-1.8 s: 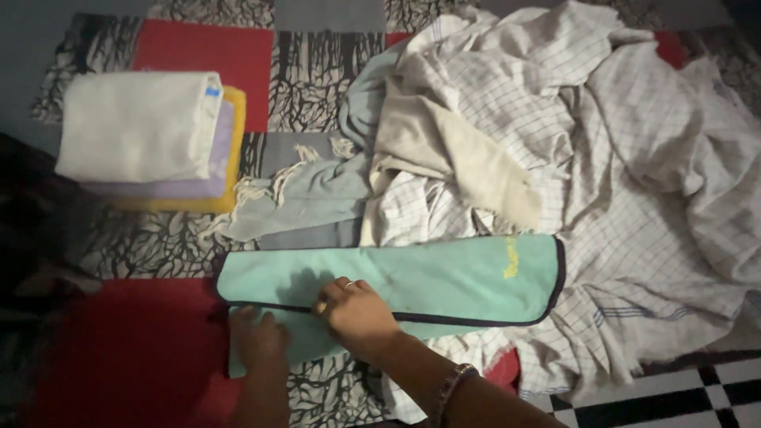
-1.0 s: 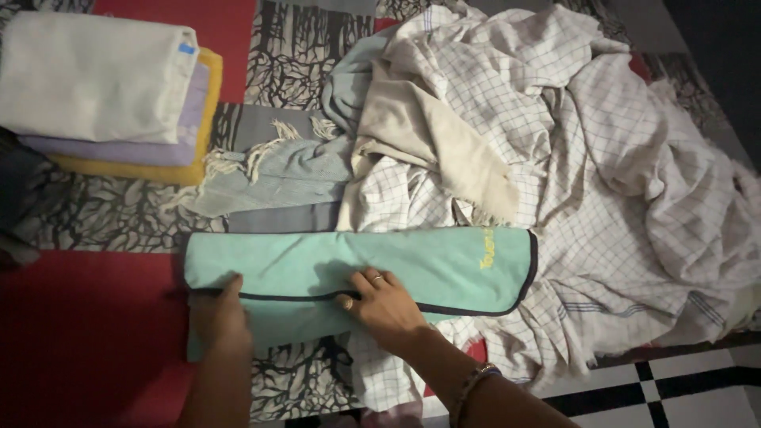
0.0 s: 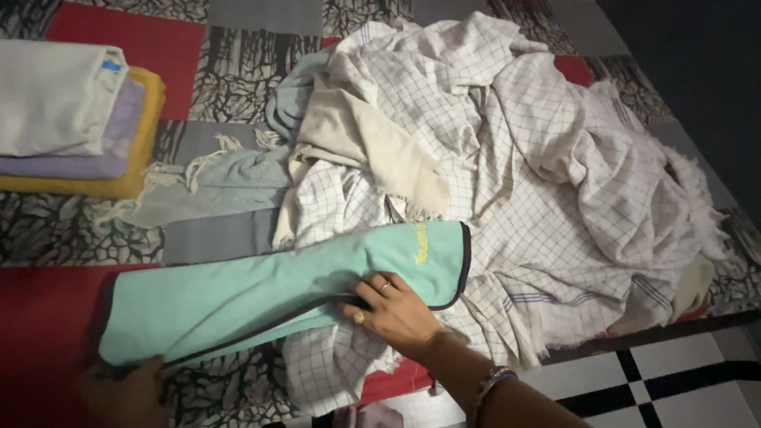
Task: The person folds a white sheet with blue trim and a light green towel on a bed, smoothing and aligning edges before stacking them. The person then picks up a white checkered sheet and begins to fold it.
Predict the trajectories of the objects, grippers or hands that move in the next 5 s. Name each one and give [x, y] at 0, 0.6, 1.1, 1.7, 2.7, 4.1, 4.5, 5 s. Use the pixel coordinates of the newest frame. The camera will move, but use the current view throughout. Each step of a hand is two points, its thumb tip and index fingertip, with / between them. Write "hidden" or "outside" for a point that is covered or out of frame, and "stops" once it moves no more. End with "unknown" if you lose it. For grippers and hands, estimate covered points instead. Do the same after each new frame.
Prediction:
light green towel with dark trim: [285, 295] [281, 306] [274, 310] [266, 313] [292, 309] [232, 285] [188, 317] [190, 326]
left hand: [160, 361]/[124, 354] [323, 328]/[322, 308] [337, 347]/[344, 312] [377, 323]/[384, 297] [406, 331]/[411, 273] [163, 281]/[187, 280] [136, 325]/[124, 331] [132, 330]/[130, 333]
right hand: [367, 316]/[341, 306] [368, 317]/[361, 308] [404, 314]/[439, 299] [411, 305]/[386, 292] [439, 256]/[439, 259] [145, 335]/[174, 284] [174, 353]/[170, 314] [240, 333]/[250, 282]

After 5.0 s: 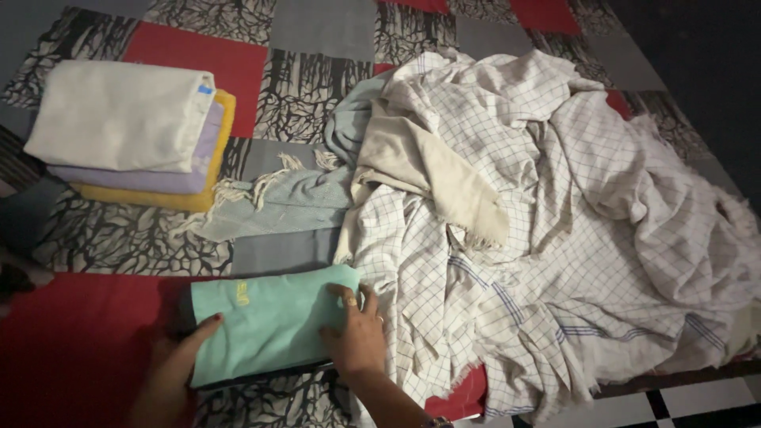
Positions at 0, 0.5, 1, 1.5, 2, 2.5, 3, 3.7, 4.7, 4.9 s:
light green towel with dark trim: [271, 323] [268, 319] [158, 308] [163, 318] [221, 313] [263, 292] [297, 291] [256, 295] [245, 313] [246, 314]
left hand: [216, 323]/[208, 325] [220, 323]/[181, 320] [97, 314]/[35, 305] [139, 307]/[99, 301] [330, 299]/[325, 286] [105, 331]/[30, 351] [152, 329]/[106, 315] [319, 288]/[284, 256] [315, 290]/[290, 275] [309, 295]/[302, 283]
right hand: [323, 334]/[334, 287] [330, 334]/[361, 273] [239, 322]/[265, 255] [218, 289]/[248, 246] [427, 270]/[432, 242] [174, 359]/[147, 304] [177, 334]/[181, 307] [382, 284]/[419, 257] [344, 300]/[369, 283] [331, 307]/[358, 288]

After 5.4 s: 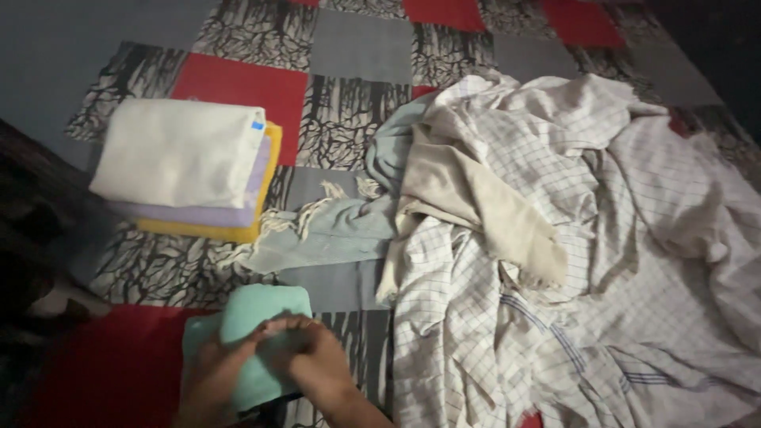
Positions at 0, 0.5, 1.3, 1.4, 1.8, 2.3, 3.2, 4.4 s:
light green towel with dark trim: [253, 333] [251, 354] [242, 330] [241, 308] [205, 214] [177, 170] [171, 149] hidden
cream fringed cloth: [478, 204] [478, 204] [478, 204] [478, 204] [478, 204] [478, 204] [473, 232] [424, 152]
left hand: [262, 327]/[260, 335] [244, 344]/[261, 341] [212, 323]/[217, 324] [216, 303]/[222, 307] [196, 215]/[209, 222] [148, 180]/[82, 168] [375, 241]/[377, 227] [387, 112]/[383, 100]
right hand: [273, 354]/[272, 327] [263, 330]/[273, 298] [250, 317]/[272, 310] [263, 282]/[284, 281] [266, 188]/[277, 186] [214, 205]/[213, 146] [414, 244]/[417, 214] [625, 31]/[602, 45]

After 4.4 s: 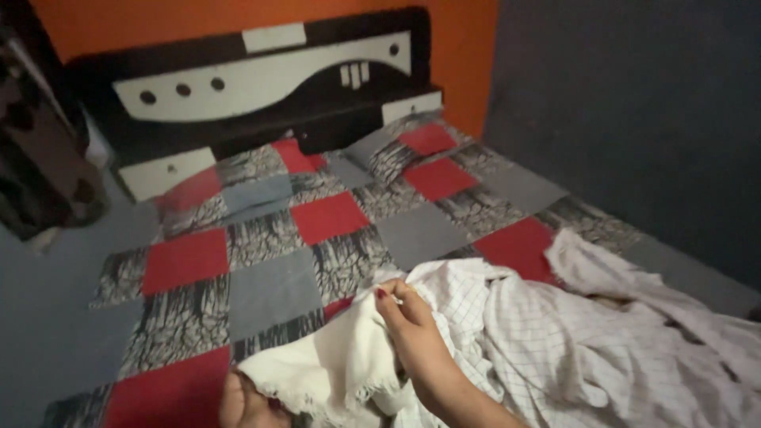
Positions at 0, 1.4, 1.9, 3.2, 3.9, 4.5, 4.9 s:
white checkered sheet with blue stripes: [487, 363] outside outside hidden hidden hidden hidden
cream fringed cloth: [327, 363] [301, 403] [301, 403] [301, 403] [301, 403] [301, 403] hidden
left hand: [275, 356]/[269, 345] [423, 378]/[422, 370] [384, 348]/[363, 318] unknown
right hand: [382, 299]/[375, 308] outside/[461, 379] [524, 357]/[497, 326] unknown

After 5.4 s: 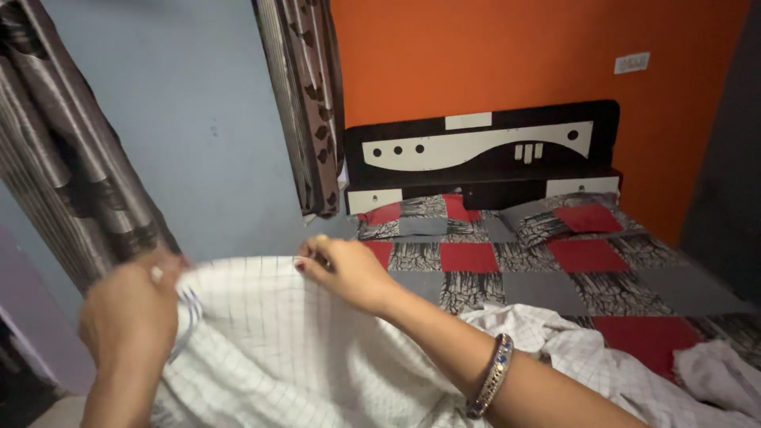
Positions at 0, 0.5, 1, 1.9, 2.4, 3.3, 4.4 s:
white checkered sheet with blue stripes: [291, 351] [315, 372] [294, 346] [313, 348] [275, 345] [319, 359] [351, 368]
left hand: [181, 259]/[179, 261] [275, 272]/[274, 268] [210, 273]/[204, 266] [261, 277]/[241, 240] [170, 250]/[170, 252] [246, 306]/[237, 291] [306, 278]/[302, 268]
right hand: [298, 266]/[306, 259] [287, 279]/[292, 270] [321, 260]/[324, 251] [308, 260]/[309, 248] [328, 284]/[333, 282] [345, 275]/[346, 268] [339, 286]/[346, 279]

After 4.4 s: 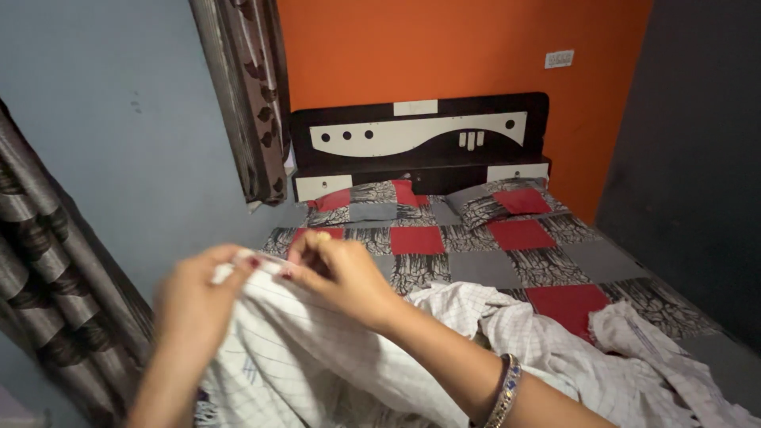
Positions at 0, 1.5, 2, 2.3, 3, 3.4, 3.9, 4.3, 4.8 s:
white checkered sheet with blue stripes: [303, 357] [342, 374] [353, 351] [383, 350] [419, 356] [483, 397] [406, 343] [469, 400] [381, 346]
left hand: [251, 267]/[245, 258] [301, 275]/[300, 267] [305, 252]/[296, 252] [310, 264]/[297, 260] [365, 226]/[369, 234] [468, 313]/[466, 293] [343, 243]/[337, 241] [453, 308]/[458, 298] [330, 240]/[323, 235]
right hand: [287, 273]/[295, 266] [339, 305]/[346, 295] [387, 305]/[393, 297] [438, 295]/[445, 288] [462, 324]/[462, 322] [470, 290]/[468, 287] [490, 302]/[488, 295] [461, 288]/[464, 286] [465, 321]/[473, 313]

